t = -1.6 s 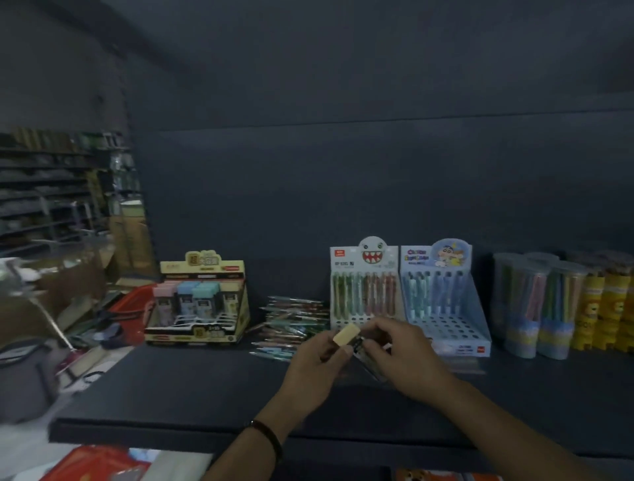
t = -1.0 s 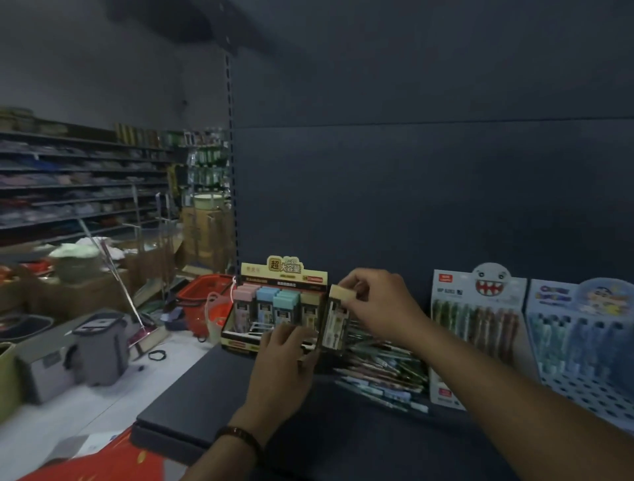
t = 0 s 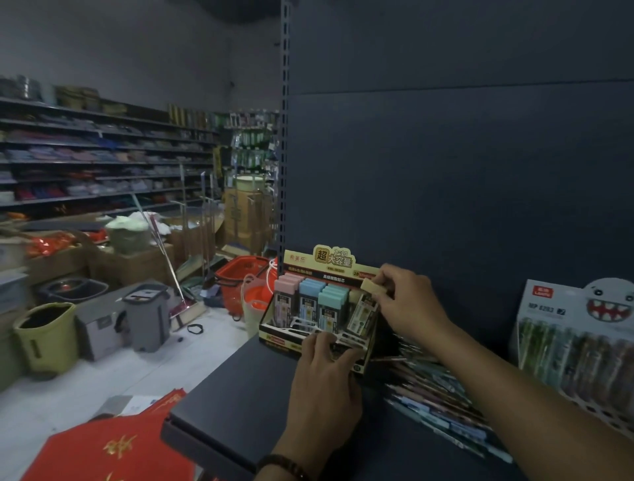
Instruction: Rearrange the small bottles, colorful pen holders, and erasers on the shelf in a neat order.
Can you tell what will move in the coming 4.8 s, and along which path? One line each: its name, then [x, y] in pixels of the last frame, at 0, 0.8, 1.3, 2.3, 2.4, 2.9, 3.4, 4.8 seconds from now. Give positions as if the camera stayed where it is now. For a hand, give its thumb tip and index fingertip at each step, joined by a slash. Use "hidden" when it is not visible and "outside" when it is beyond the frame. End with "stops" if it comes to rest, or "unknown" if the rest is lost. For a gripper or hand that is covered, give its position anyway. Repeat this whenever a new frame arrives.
yellow-capped pencil lead case: hidden hidden hidden outside outside outside [438, 347] [360, 313]
left hand: [348, 378]/[360, 351] [349, 384]/[361, 347] [536, 470]/[516, 433] outside outside outside [371, 384]/[377, 375] [349, 377]/[356, 349]
right hand: [375, 292]/[373, 287] [382, 311]/[385, 297] outside outside outside outside [457, 322]/[454, 313] [377, 299]/[366, 283]

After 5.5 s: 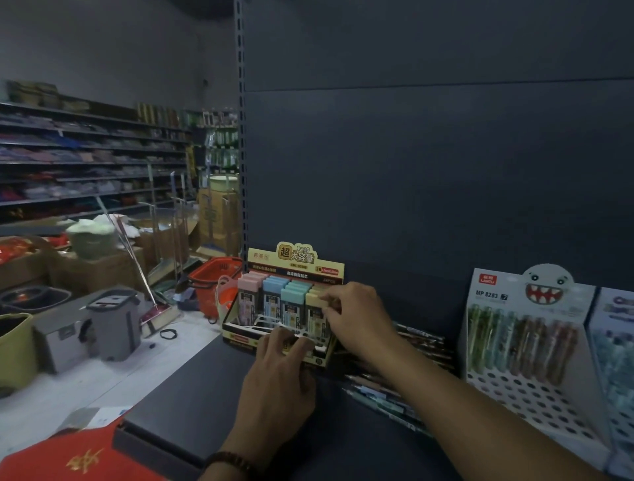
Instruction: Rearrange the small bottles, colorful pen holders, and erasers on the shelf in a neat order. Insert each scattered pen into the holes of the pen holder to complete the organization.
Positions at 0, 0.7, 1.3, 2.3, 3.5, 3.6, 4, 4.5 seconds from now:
light blue pen: [391, 404] [391, 404] [422, 416] outside outside outside outside outside
left hand: [309, 371]/[317, 343] [375, 397]/[385, 390] [395, 423]/[405, 422] outside outside outside [606, 415]/[613, 400] [382, 404]/[393, 381]
right hand: [325, 304]/[320, 293] [465, 426]/[464, 431] [464, 424]/[463, 431] outside outside outside outside [445, 393]/[445, 390]

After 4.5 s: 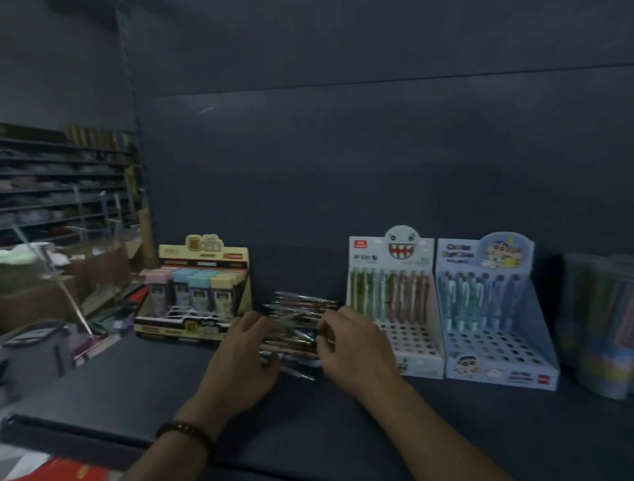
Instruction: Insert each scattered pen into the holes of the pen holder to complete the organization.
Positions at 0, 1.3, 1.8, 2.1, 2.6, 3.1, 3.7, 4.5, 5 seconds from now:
translucent brown pen: hidden [297, 344] [306, 315] [313, 304] [397, 273] [404, 291] [394, 302] hidden hidden
left hand: [274, 358]/[282, 336] [277, 364]/[290, 350] [288, 347]/[285, 329] [290, 323]/[281, 296] [377, 298]/[369, 304] [384, 343]/[384, 345] [383, 342]/[384, 345] [276, 338]/[286, 319] [278, 318]/[295, 310]
right hand: [321, 337]/[322, 335] [305, 348]/[315, 351] [347, 314]/[344, 320] [354, 307]/[351, 317] [418, 249]/[420, 241] [409, 269]/[409, 253] [397, 285]/[397, 272] [374, 306]/[369, 306] [367, 310]/[363, 311]

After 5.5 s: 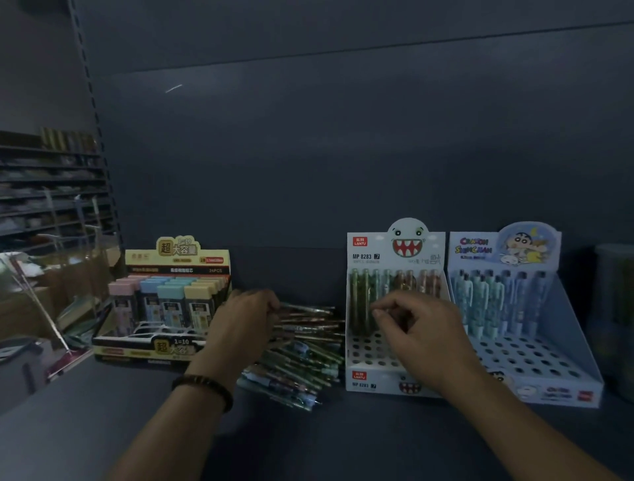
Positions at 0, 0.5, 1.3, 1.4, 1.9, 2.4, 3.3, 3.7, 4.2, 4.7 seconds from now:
translucent brown pen: hidden [293, 316] [378, 279] [400, 274] [422, 290] [428, 298] [421, 306] hidden hidden hidden
translucent pink pen: [257, 345] [257, 345] [257, 345] [257, 345] [257, 345] [257, 345] [257, 345] [267, 342] [280, 338] [287, 334]
left hand: [273, 311]/[277, 305] [285, 316]/[289, 312] [358, 291]/[361, 285] [378, 289]/[383, 284] [404, 313]/[400, 294] [404, 357]/[402, 356] [405, 362]/[404, 357] [346, 316]/[353, 311] [271, 350]/[283, 341] [289, 338]/[293, 336]
right hand: [377, 313]/[372, 315] [379, 312]/[373, 315] [392, 286]/[393, 278] [411, 277]/[416, 271] [437, 279]/[438, 249] [437, 285]/[432, 252] [436, 300]/[413, 259] [391, 302]/[379, 274] [370, 325]/[357, 319] [372, 325]/[359, 323]

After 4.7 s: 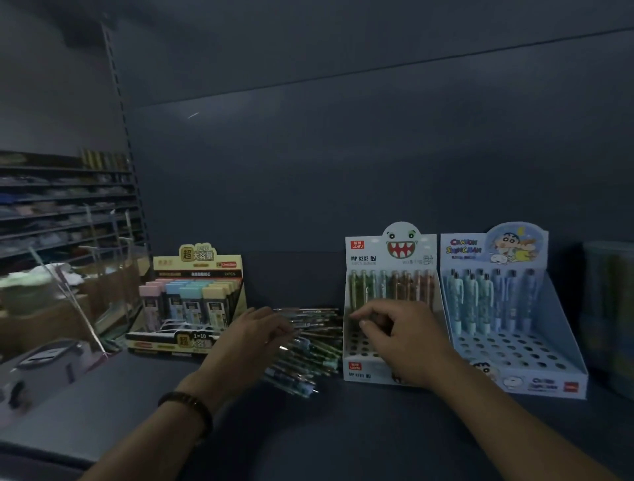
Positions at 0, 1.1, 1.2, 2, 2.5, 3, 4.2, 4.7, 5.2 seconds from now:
translucent pink pen: [292, 332] [394, 285] [402, 289] [428, 299] [426, 301] [419, 300] stops
translucent teal pen: hidden [268, 376] [268, 376] [268, 376] [268, 376] [268, 376] [272, 386] [305, 367] [371, 300]
left hand: [291, 333]/[294, 332] [370, 308]/[375, 308] [381, 321]/[385, 316] [408, 367]/[413, 354] [405, 366]/[412, 352] [401, 371]/[407, 354] [275, 388]/[283, 381] [288, 374]/[290, 378] [366, 324]/[357, 323]
right hand: [363, 320]/[350, 319] [426, 264]/[426, 252] [426, 265]/[425, 250] [429, 270]/[427, 259] [436, 281]/[415, 265] [425, 289]/[410, 260] [293, 393]/[305, 388] [331, 350]/[337, 354] [401, 268]/[400, 269]

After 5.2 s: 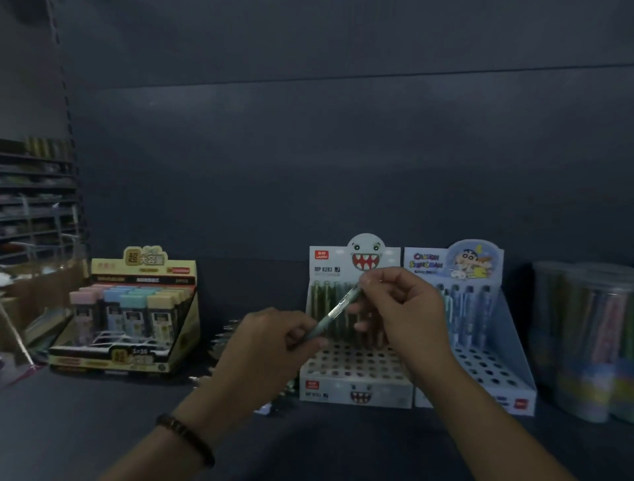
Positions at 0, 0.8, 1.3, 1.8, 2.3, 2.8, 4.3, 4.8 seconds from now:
translucent teal pen: hidden hidden hidden hidden hidden [239, 388] [331, 296] [358, 304]
left hand: [326, 339]/[317, 338] [335, 360]/[326, 370] [333, 359]/[322, 374] [333, 361]/[329, 371] [254, 346]/[262, 333] [220, 398]/[232, 376] [304, 325]/[313, 330] [332, 355]/[328, 350]
right hand: [364, 281]/[363, 282] [347, 284]/[349, 265] [341, 292]/[343, 277] [352, 307]/[335, 274] [297, 332]/[298, 331] [253, 395]/[268, 381] [364, 269]/[355, 271] [372, 276]/[372, 260]

